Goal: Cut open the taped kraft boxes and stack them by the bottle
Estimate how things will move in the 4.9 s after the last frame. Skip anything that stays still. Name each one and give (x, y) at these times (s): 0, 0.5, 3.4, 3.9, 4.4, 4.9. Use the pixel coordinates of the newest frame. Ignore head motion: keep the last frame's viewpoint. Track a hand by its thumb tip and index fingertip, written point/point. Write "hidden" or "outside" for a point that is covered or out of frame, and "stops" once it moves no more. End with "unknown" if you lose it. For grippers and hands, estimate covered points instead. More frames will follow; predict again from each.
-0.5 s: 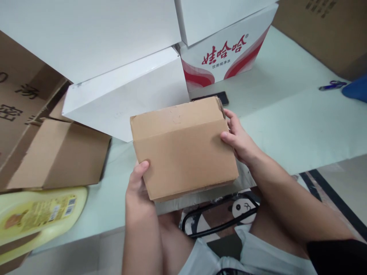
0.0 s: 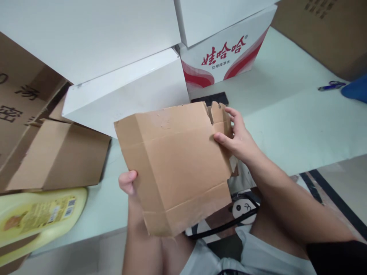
kraft cardboard box: (178, 164) (180, 163) (168, 146) (172, 137) (176, 142) (185, 151)
left hand: (131, 171)/(146, 148) (143, 162)/(152, 145) (116, 162)/(119, 142) (132, 158)/(134, 148) (121, 164)/(129, 159) (115, 148)/(130, 143)
right hand: (211, 136)/(221, 108) (216, 133)/(221, 108) (215, 136)/(218, 123) (217, 137)/(222, 120) (220, 136)/(221, 117) (217, 139)/(216, 124)

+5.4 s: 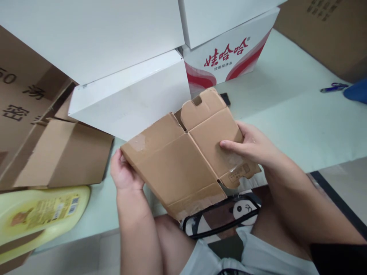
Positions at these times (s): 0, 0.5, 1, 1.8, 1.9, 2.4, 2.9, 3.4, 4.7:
kraft cardboard box: (188, 157) (189, 158) (184, 143) (186, 143) (185, 140) (186, 125) (187, 127) (197, 123) (189, 130)
left hand: (118, 147)/(130, 145) (117, 157)/(125, 152) (129, 159)/(136, 150) (138, 157)/(139, 148) (133, 159)/(139, 147) (133, 154)/(136, 141) (134, 151)/(140, 148) (150, 143)/(152, 148) (153, 147)/(141, 141)
right hand: (217, 143)/(214, 129) (216, 145)/(215, 131) (222, 133)/(222, 122) (226, 128)/(222, 122) (227, 124)/(225, 121) (228, 120)/(230, 119) (224, 124)/(225, 122) (227, 122)/(229, 116) (216, 139)/(213, 126)

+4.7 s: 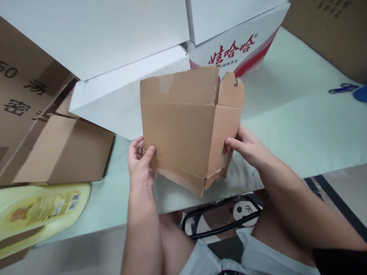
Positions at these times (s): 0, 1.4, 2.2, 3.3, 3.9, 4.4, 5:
kraft cardboard box: (192, 128) outside (304, 33) stops
kraft cardboard box with tear strip: (67, 150) (67, 150) (67, 150) (71, 162) (135, 195) (171, 178) (166, 152)
left hand: (155, 145)/(142, 139) (169, 151)/(154, 163) (159, 156)/(143, 166) (7, 236)/(20, 249) (62, 198)/(70, 182) (166, 159)/(166, 141) (142, 147)/(137, 136)
right hand: (221, 139)/(217, 125) outside (269, 50)/(269, 60) (77, 173)/(47, 173) (136, 224)/(139, 232) (194, 177)/(177, 169) (195, 167)/(186, 144)

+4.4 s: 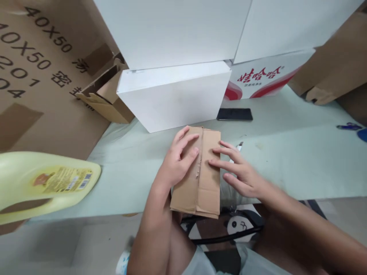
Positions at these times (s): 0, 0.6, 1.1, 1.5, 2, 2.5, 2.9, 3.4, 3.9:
kraft cardboard box with tear strip: (197, 172) (193, 147) (217, 144) (202, 148) (210, 146) (229, 156) (229, 156) (228, 156) (220, 156)
white utility knife: (237, 150) (237, 150) (237, 150) (237, 150) (298, 125) (291, 150) (278, 159) (269, 170) (311, 148)
left hand: (201, 152)/(199, 136) (177, 137)/(166, 127) (184, 141)/(178, 141) (199, 150)/(194, 138) (207, 156)/(199, 132) (232, 170)/(235, 151) (232, 172)/(242, 159) (232, 171)/(228, 162) (216, 161)/(213, 157)
right hand: (221, 174)/(209, 162) (224, 164)/(212, 144) (221, 182)/(206, 161) (234, 147)/(234, 142) (265, 133)/(253, 127) (254, 144)/(250, 144) (250, 148)/(251, 149) (246, 159)/(251, 163) (322, 132)/(324, 140)

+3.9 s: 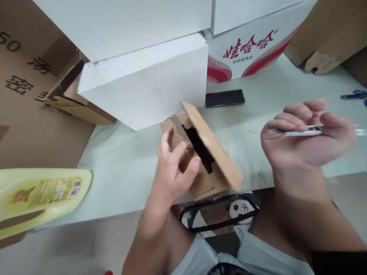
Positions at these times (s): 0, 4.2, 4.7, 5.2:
left hand: (196, 157)/(195, 153) (164, 153)/(167, 147) (164, 157)/(170, 148) (149, 153)/(161, 139)
right hand: (313, 112)/(318, 120) (238, 148)/(231, 117) (241, 135)/(244, 111) (239, 124)/(244, 107)

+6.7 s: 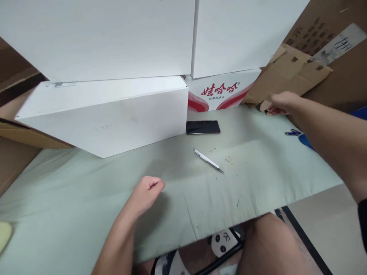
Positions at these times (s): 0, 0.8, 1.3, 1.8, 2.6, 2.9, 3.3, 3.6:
kraft cardboard box with notched flaps: (23, 126) (23, 126) outside (152, 271) (166, 253) (158, 231) (157, 231) (155, 225)
left hand: (162, 184)/(150, 189) (2, 235)/outside unknown

